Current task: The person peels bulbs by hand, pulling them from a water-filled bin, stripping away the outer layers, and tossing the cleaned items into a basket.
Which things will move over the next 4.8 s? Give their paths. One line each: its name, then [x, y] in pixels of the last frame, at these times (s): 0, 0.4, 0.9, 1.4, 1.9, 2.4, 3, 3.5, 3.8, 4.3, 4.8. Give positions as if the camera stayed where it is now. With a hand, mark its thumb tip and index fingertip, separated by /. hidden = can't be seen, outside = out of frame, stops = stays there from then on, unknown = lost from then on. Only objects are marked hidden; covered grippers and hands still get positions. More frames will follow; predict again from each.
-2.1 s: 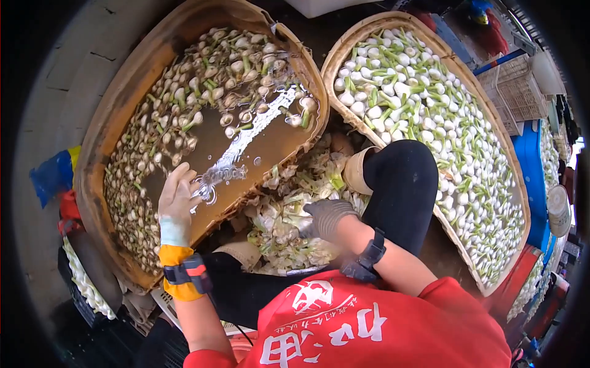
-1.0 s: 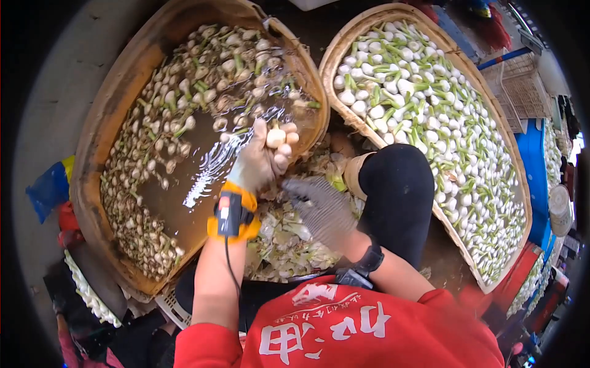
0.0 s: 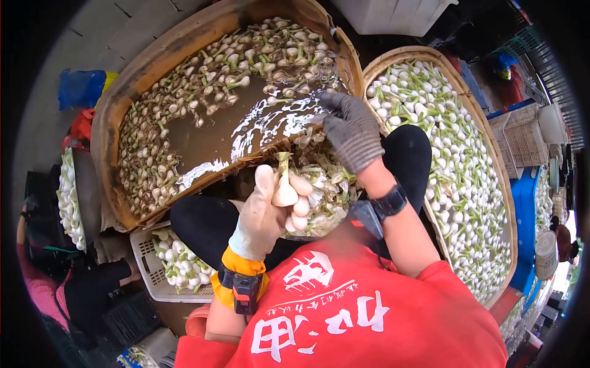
garlic bulb with green stem: [285, 191] [324, 197] [333, 163] [138, 276] hidden hidden hidden hidden hidden hidden hidden
garlic bulb with green stem: [272, 100] [272, 100] [272, 100] [272, 100] [272, 100] [275, 101] [282, 131] [279, 178] [278, 205] [288, 219] [294, 220]
left hand: [266, 170]/[304, 189] [325, 185]/[344, 195] [317, 182]/[301, 154] [141, 273]/[139, 269] [164, 303]/[166, 304] [271, 107]/[273, 95] [258, 118]/[288, 129] [267, 162]/[287, 175] [265, 189]/[293, 199] [279, 194]/[300, 206] [282, 201]/[289, 200]
right hand: [316, 120]/[316, 107] [331, 180]/[323, 170] [350, 168]/[356, 158] [263, 187]/[269, 185] [297, 167]/[298, 162] [294, 160]/[299, 155] [302, 132]/[301, 119] [283, 184]/[282, 165] [312, 133]/[315, 119] [286, 195]/[284, 188] [284, 206]/[297, 189]

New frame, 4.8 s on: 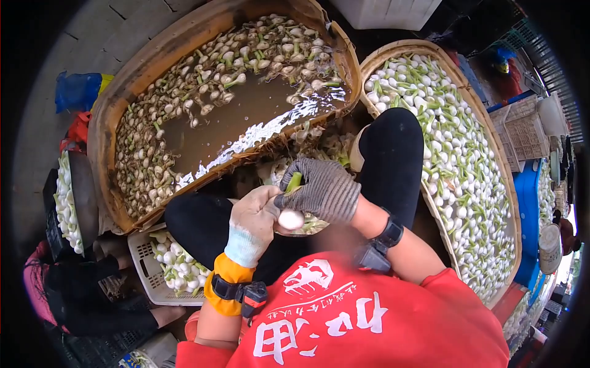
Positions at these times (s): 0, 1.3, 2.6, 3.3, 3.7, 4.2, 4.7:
garlic bulb with green stem: hidden hidden [281, 142] [281, 196] [275, 180] hidden hidden
large garlic bulb with long stem: [317, 85] [317, 85] [317, 85] [317, 85] [317, 85] [317, 85] [335, 109]
left hand: [277, 196]/[285, 196] [141, 284]/[147, 286] [270, 133]/[287, 141] [278, 181]/[295, 187] [264, 168]/[275, 159] [301, 107]/[306, 111] [332, 88]/[342, 112]
right hand: [280, 202]/[293, 184] [279, 152]/[279, 147] [293, 149]/[290, 125] [288, 166]/[282, 150] [287, 174]/[293, 158] [328, 106]/[332, 99] [344, 97]/[338, 98]

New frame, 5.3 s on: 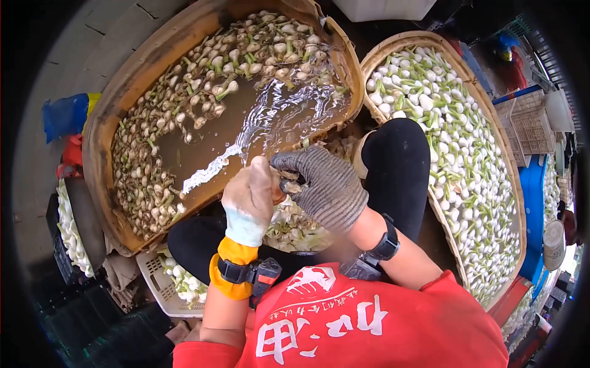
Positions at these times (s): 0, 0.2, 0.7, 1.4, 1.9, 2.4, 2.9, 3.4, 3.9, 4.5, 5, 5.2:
large garlic bulb with long stem: [277, 187] [280, 193] [262, 230] [280, 237] [294, 207] [275, 194] [274, 124] hidden hidden hidden hidden hidden
garlic bulb with green stem: hidden hidden hidden hidden [317, 88] [317, 88] [317, 88] [298, 105] [270, 132] [261, 200] [268, 243] [275, 242]
left hand: [258, 162]/[272, 187] [271, 180]/[273, 180] [228, 214]/[277, 213] [269, 231]/[282, 232] [202, 225]/[221, 216] [277, 208]/[268, 179] [246, 134]/[254, 116] [344, 98]/[339, 95] [245, 119]/[282, 128] [243, 196]/[268, 190] [256, 230]/[282, 231] [274, 233]/[289, 233]
right hand: [288, 186]/[280, 164] [286, 189]/[286, 169] [299, 118]/[302, 101] [264, 231]/[277, 210] [307, 202]/[304, 177] [295, 201]/[302, 190] [292, 213]/[288, 187] [305, 177]/[302, 175] [300, 152]/[308, 147] [276, 204]/[282, 195] [285, 204]/[274, 194] [288, 204]/[279, 193]

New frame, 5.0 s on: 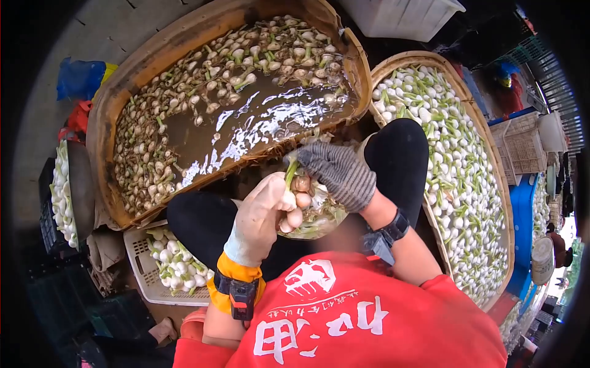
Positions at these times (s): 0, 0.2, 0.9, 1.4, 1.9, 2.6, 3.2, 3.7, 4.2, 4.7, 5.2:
garlic bulb with green stem: [286, 198] [291, 199] [301, 204] [299, 222] [288, 189] hidden hidden hidden hidden hidden hidden
large garlic bulb with thick stem: [330, 98] [330, 98] [330, 98] [330, 98] [330, 98] [330, 98] [330, 98] [322, 99] [278, 159] [277, 202] [286, 216]
left hand: [278, 179]/[300, 188] [292, 188]/[304, 195] [296, 196]/[306, 196] [287, 202]/[296, 199] [293, 198]/[287, 178] [133, 306]/[133, 302] [277, 95]/[274, 86] [322, 81]/[335, 96] [255, 137]/[285, 143] [241, 172]/[301, 183] [276, 197]/[296, 197]
right hand: [305, 165]/[295, 156] [308, 163]/[300, 156] [292, 191]/[300, 181] [296, 213]/[303, 194] [308, 197]/[311, 187] [324, 166]/[310, 165] [303, 178]/[303, 171] [313, 158]/[306, 149] [295, 154]/[294, 131] [323, 119]/[327, 104] [304, 168]/[306, 157]

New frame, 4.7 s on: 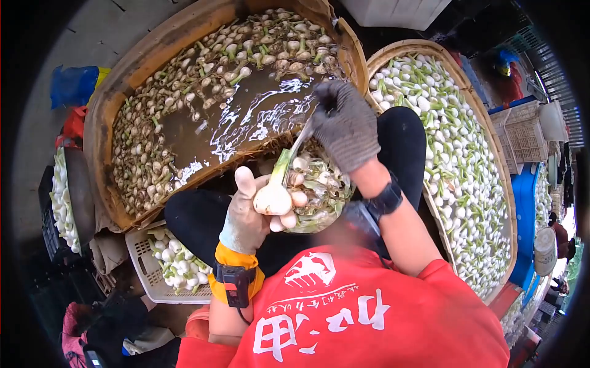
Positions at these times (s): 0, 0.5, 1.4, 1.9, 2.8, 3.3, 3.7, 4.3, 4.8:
large garlic bulb with thick stem: [273, 198] [282, 212] [439, 76] hidden hidden hidden hidden hidden hidden
garlic bulb with pale stem: hidden hidden hidden [323, 68] [290, 139] [283, 176] [277, 199] [301, 202] [283, 158]
left hand: [234, 169]/[297, 178] [271, 194]/[291, 193] [284, 165]/[280, 151] [335, 88]/[326, 79] [271, 130]/[290, 142] [271, 160]/[293, 158] [265, 175]/[293, 188] [253, 166]/[256, 159] [282, 147]/[287, 140]
right hand: [317, 111]/[320, 95] [299, 162]/[301, 150] [363, 109]/[376, 95] [328, 106]/[331, 99] [302, 141]/[299, 123] [329, 98]/[330, 76] [307, 167]/[302, 160] [304, 193]/[312, 178] [295, 159]/[301, 151]

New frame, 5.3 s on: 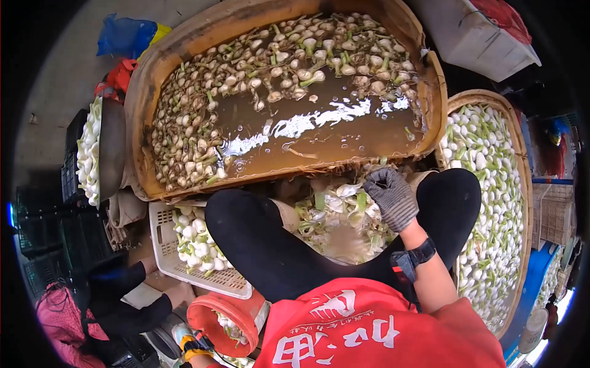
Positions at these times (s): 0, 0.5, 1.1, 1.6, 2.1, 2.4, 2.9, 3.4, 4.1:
garlic bulb with green stem: hidden hidden [338, 161] [363, 208] [348, 237] [349, 244] [359, 249] [366, 248] [376, 234]
left hand: [187, 328]/[183, 328] [203, 142]/[206, 149] [334, 137]/[349, 143] [361, 181]/[360, 151] [336, 206]/[365, 206] [330, 217]/[355, 216] [344, 213]/[363, 224] [369, 227]/[361, 216] [338, 223]/[350, 221]
right hand: [366, 186]/[371, 182] [352, 178]/[358, 174] [364, 174]/[369, 162] [372, 217]/[375, 205] [416, 163]/[421, 155] [374, 213]/[380, 190] [384, 233]/[391, 207] [379, 231]/[378, 219] [385, 240]/[362, 221]

